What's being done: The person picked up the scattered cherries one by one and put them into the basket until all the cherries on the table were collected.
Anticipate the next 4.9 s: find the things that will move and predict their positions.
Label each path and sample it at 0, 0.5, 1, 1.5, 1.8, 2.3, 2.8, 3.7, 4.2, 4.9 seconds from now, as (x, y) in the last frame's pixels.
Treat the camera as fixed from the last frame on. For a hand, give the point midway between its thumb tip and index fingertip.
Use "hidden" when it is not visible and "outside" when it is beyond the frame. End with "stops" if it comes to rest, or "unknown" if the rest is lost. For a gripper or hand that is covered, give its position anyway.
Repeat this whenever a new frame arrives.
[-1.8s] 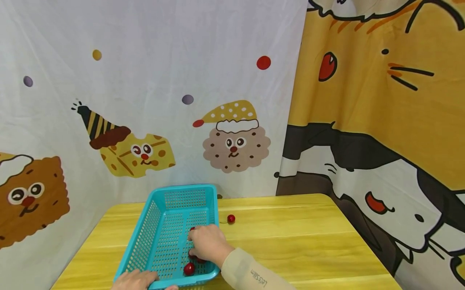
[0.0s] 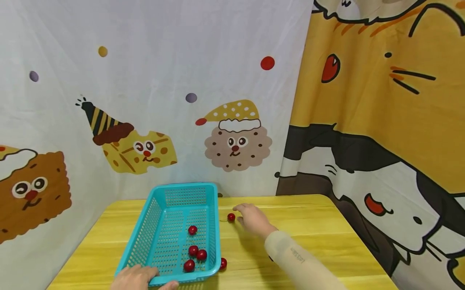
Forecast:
red cherry: (231, 217) (231, 219) (230, 219) (230, 221) (231, 220) (233, 210) (194, 215) (186, 246) stops
right hand: (237, 215) (231, 222) (230, 222) (230, 221) (230, 222) (231, 211) (190, 217) (181, 249) stops

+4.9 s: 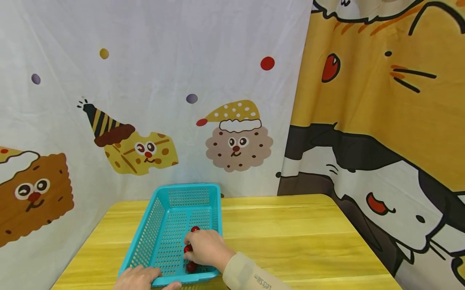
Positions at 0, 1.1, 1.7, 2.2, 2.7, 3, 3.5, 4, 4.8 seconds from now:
red cherry: (188, 250) (190, 261) stops
right hand: (184, 254) (184, 256) (184, 255) (184, 254) (184, 254) (184, 254) (191, 232) (229, 229) (222, 272)

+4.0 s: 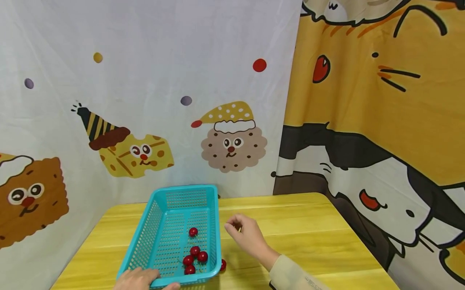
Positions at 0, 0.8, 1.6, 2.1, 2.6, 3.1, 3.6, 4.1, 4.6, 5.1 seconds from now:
red cherry: (222, 264) (224, 265) (224, 207) (192, 238) (194, 244) (195, 245) (195, 246) hidden hidden hidden
right hand: (225, 228) (219, 272) (219, 211) (186, 239) (189, 246) stops

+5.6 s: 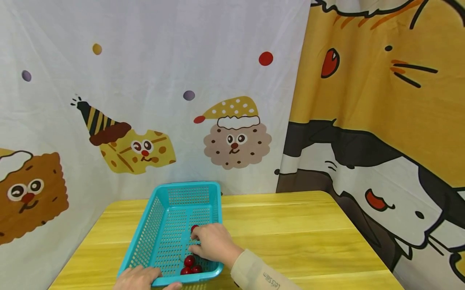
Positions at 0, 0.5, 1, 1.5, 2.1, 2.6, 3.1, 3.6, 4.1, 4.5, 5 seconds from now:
red cherry: hidden hidden hidden hidden hidden hidden hidden (226, 249) (236, 210) (202, 217) (195, 230)
right hand: (191, 246) (190, 242) (196, 232) (230, 225) (231, 243) (226, 246) (222, 250) (220, 255) (232, 212) (199, 219) (191, 232)

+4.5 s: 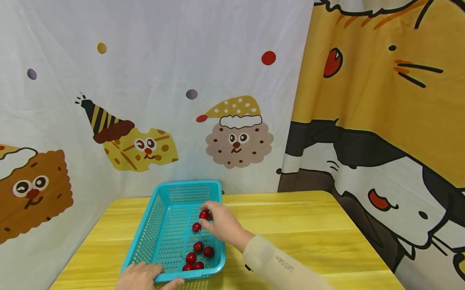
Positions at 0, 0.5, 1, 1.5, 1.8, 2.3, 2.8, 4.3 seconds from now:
red cherry: (204, 215) (197, 228) (197, 232) (196, 234) (197, 234) (200, 240) (202, 242) (203, 248)
right hand: (201, 217) (193, 229) (193, 234) (193, 236) (193, 237) (197, 243) (197, 243) (226, 223)

